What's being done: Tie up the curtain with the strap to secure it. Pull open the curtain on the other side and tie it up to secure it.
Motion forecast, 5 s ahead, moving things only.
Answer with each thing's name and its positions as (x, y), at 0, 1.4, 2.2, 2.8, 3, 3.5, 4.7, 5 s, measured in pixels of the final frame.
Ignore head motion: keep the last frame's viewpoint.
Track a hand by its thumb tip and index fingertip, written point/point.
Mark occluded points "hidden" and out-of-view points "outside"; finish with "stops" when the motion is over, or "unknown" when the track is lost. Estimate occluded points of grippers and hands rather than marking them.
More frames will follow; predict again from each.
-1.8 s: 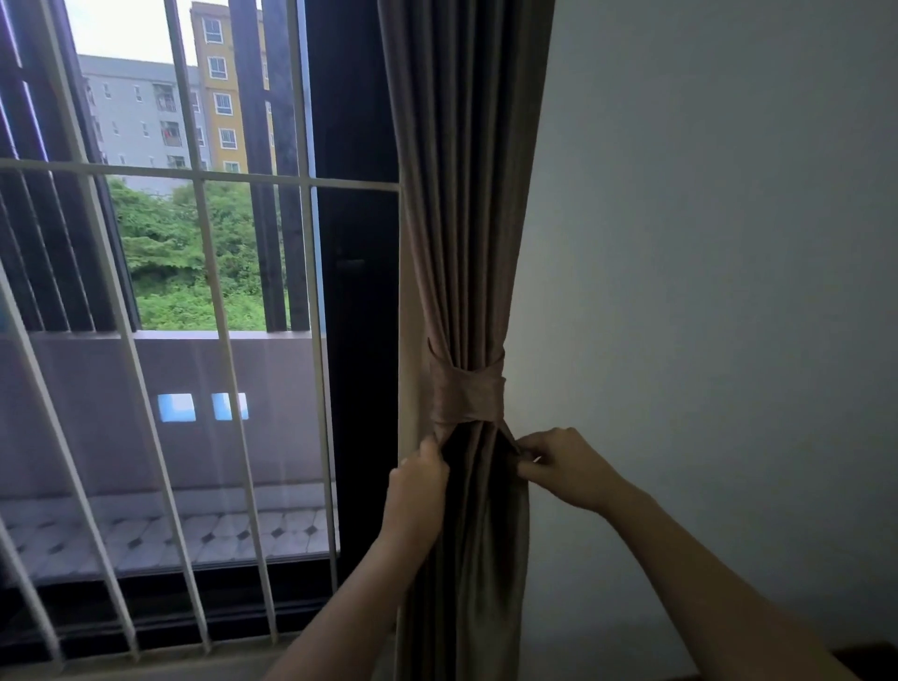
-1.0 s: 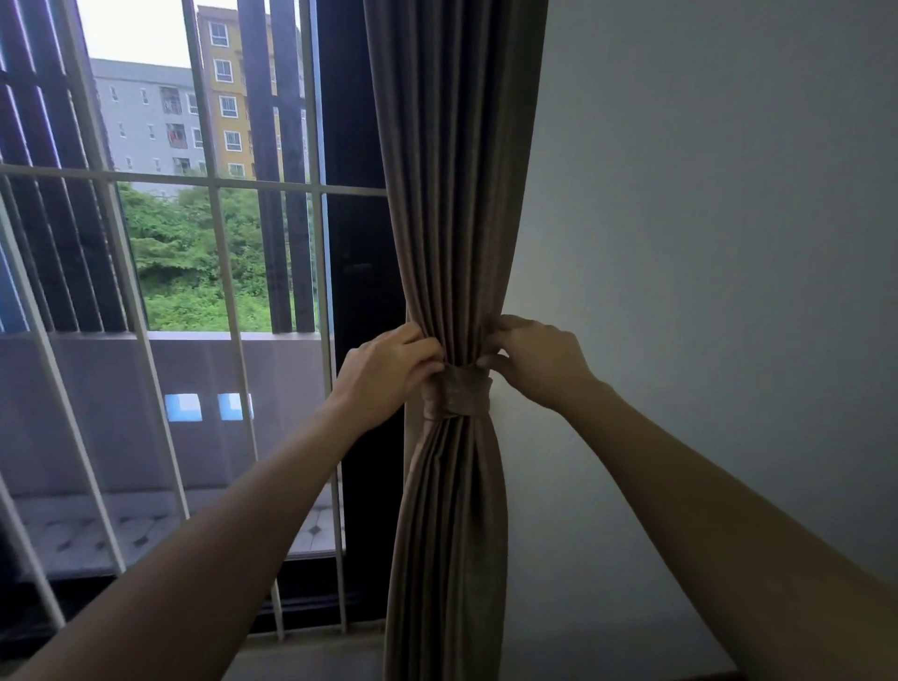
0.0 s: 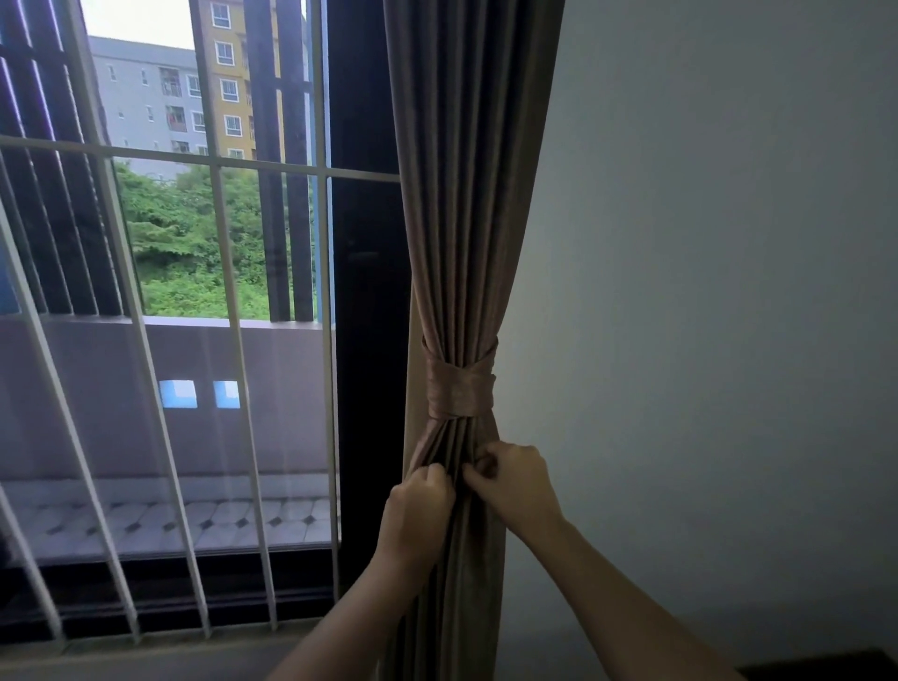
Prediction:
left hand: (445, 468)/(442, 483) (239, 349)/(231, 332) outside unknown
right hand: (466, 461)/(476, 466) (294, 375)/(314, 356) outside unknown

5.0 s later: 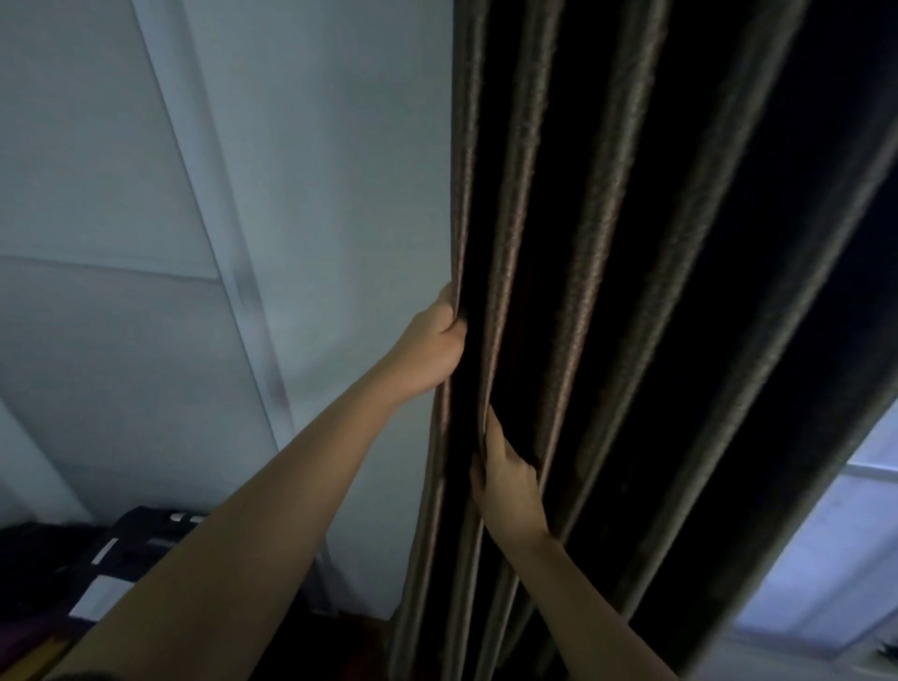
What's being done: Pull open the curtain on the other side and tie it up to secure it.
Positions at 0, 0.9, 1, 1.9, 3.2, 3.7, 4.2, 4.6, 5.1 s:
brown pleated curtain: (631, 337) (623, 348) (614, 353) (621, 361) (641, 343) (645, 350) (653, 361) stops
left hand: (461, 314)/(479, 279) (494, 345)/(491, 321) (464, 336)/(464, 327) (469, 368)/(482, 360) (497, 386)/(515, 387) (546, 398)/(553, 390) (533, 385)/(543, 384) (569, 382)/(577, 398) (586, 393)/(607, 403)
right hand: (478, 454)/(491, 393) (438, 496)/(457, 426) (425, 511)/(437, 436) (478, 478)/(481, 414) (533, 460)/(534, 410) (517, 472)/(518, 421) (709, 372)/(798, 338) (610, 433)/(631, 366) (559, 492)/(558, 427)

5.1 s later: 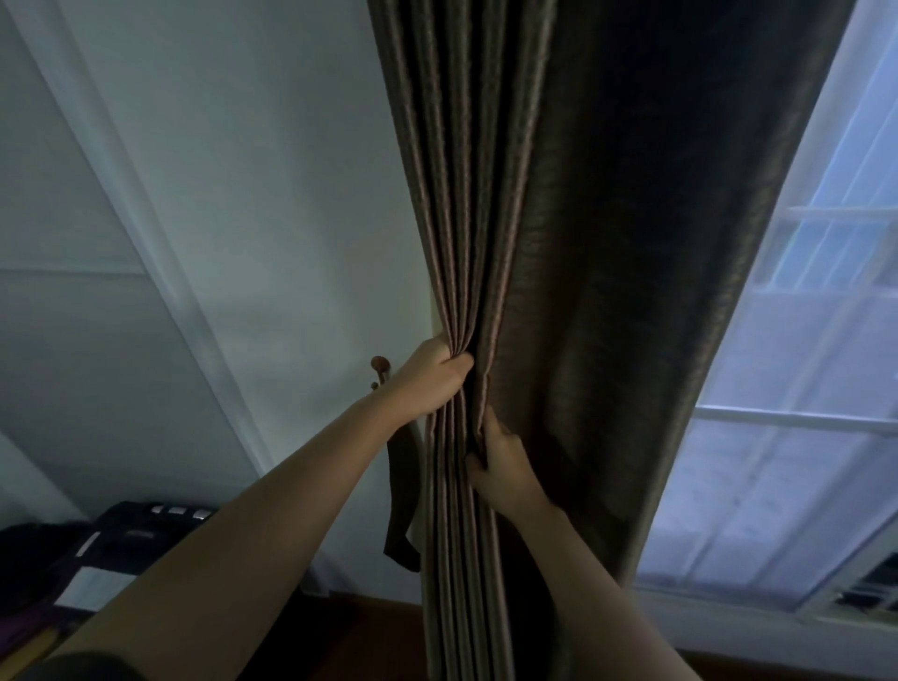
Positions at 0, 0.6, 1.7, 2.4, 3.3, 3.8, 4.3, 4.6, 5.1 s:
brown pleated curtain: (568, 316) (565, 323) (500, 303) (485, 307) (477, 295) (481, 304) (447, 310) (355, 297) (301, 301)
brown fabric tieback strap: (403, 484) (403, 484) (403, 484) (403, 484) (403, 484) (403, 484) (403, 484) (403, 484) (402, 462)
left hand: (473, 355)/(490, 362) (470, 350)/(470, 373) (488, 343)/(498, 349) (478, 367)/(479, 374) (463, 341)/(466, 333) (500, 373)/(500, 371) (485, 373)/(477, 357) (399, 355)/(377, 328) (349, 351)/(334, 317)
right hand: (469, 455)/(469, 393) (577, 393)/(646, 336) (486, 470)/(486, 386) (489, 432)/(480, 401) (518, 350)/(479, 343) (481, 408)/(456, 402) (442, 406)/(417, 400) (438, 400)/(426, 393) (384, 428)/(401, 408)

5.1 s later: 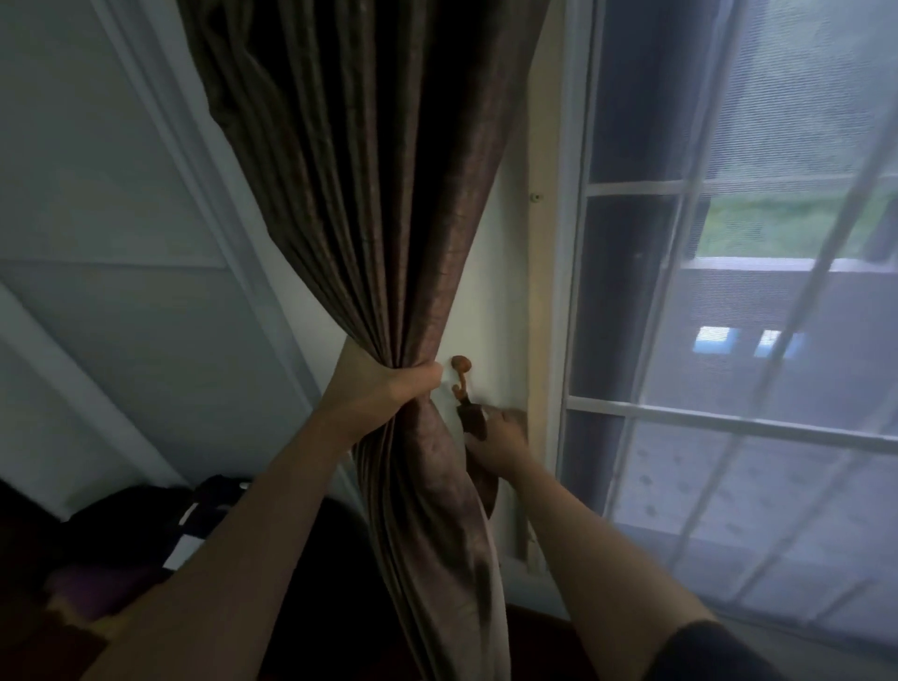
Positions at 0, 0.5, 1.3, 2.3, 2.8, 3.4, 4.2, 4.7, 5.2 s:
brown pleated curtain: (390, 309) (388, 310) (612, 283) (625, 269) (620, 271) (611, 317) (610, 330) (620, 336) (611, 341)
brown fabric tieback strap: (483, 470) (509, 469) (702, 448) (609, 422) (588, 405) (569, 450) (609, 449) (615, 463) (613, 470)
left hand: (444, 369)/(427, 328) (453, 375)/(435, 341) (649, 348)/(605, 317) (652, 321)/(609, 317) (653, 325)/(612, 323) (556, 435)/(556, 426) (575, 434)/(578, 449) (590, 427)/(631, 435) (591, 420)/(599, 438)
right hand: (464, 434)/(481, 410) (497, 432)/(501, 450) (667, 407)/(661, 410) (598, 444)/(601, 388) (553, 408)/(605, 398) (592, 433)/(614, 401) (586, 453)/(604, 418) (602, 457)/(594, 437) (639, 468)/(598, 435)

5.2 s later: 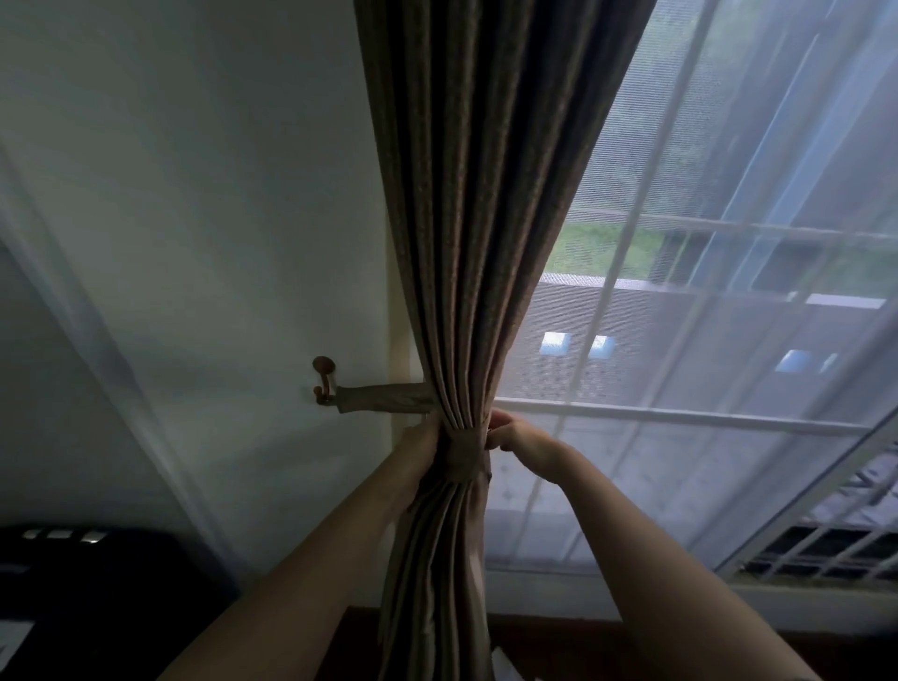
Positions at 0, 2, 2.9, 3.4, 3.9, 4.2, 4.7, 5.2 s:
brown pleated curtain: (463, 340) (471, 335) (465, 328) (456, 332) (423, 321) (413, 323) (415, 329) (402, 328)
brown fabric tieback strap: (464, 455) (469, 454) (454, 447) (415, 453) (366, 415) (361, 417) stops
left hand: (446, 411)/(455, 428) (446, 411)/(459, 417) (470, 473)/(455, 500) (333, 457)/(339, 457) (320, 381)/(304, 382) (321, 375)/(318, 381) (327, 387)/(328, 396) (322, 393)/(327, 390)
right hand: (485, 451)/(452, 425) (489, 437)/(471, 430) (424, 418)/(449, 395) (414, 414)/(428, 404) (366, 382)/(403, 365) (350, 380)/(395, 359) (356, 383)/(396, 361) (359, 388)/(400, 360)

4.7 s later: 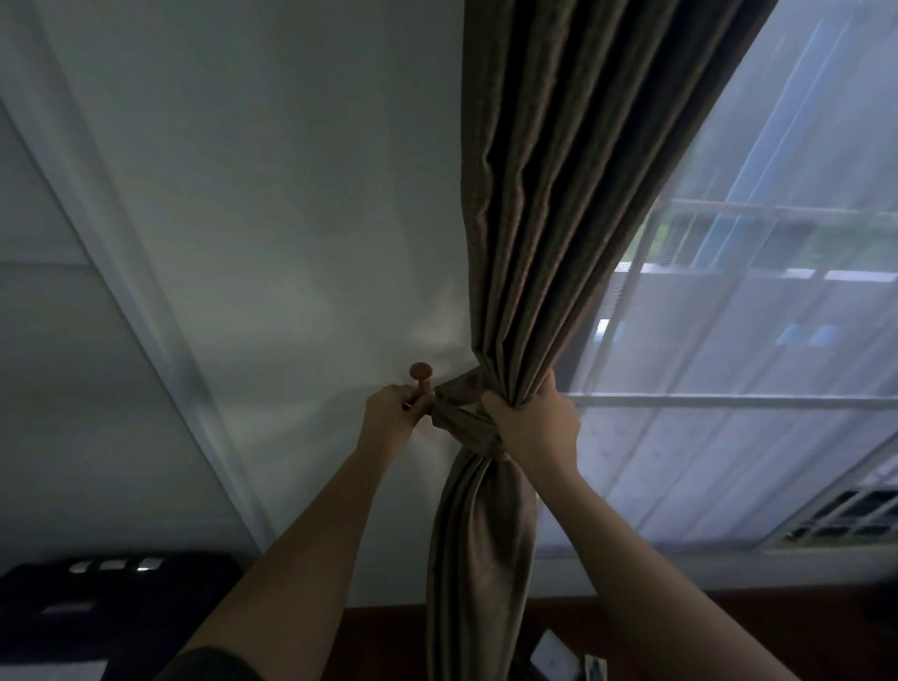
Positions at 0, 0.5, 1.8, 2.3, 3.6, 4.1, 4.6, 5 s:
brown pleated curtain: (525, 330) (511, 330) (509, 341) (528, 331) (513, 340) (504, 342) (508, 336) (511, 337)
brown fabric tieback strap: (474, 428) (468, 429) (506, 429) stops
left hand: (429, 394)/(424, 403) (423, 401)/(423, 397) (495, 481)/(482, 466) (514, 468)/(486, 451) (500, 483)/(492, 493) (479, 511)/(475, 520) (497, 491)/(487, 493) (490, 489)/(481, 481)
right hand: (493, 392)/(522, 366) (500, 397)/(526, 365) (515, 485)/(513, 461) (567, 464)/(558, 420) (541, 476)/(544, 468) (534, 470)/(539, 460) (545, 479)/(540, 467) (544, 472)/(548, 484)

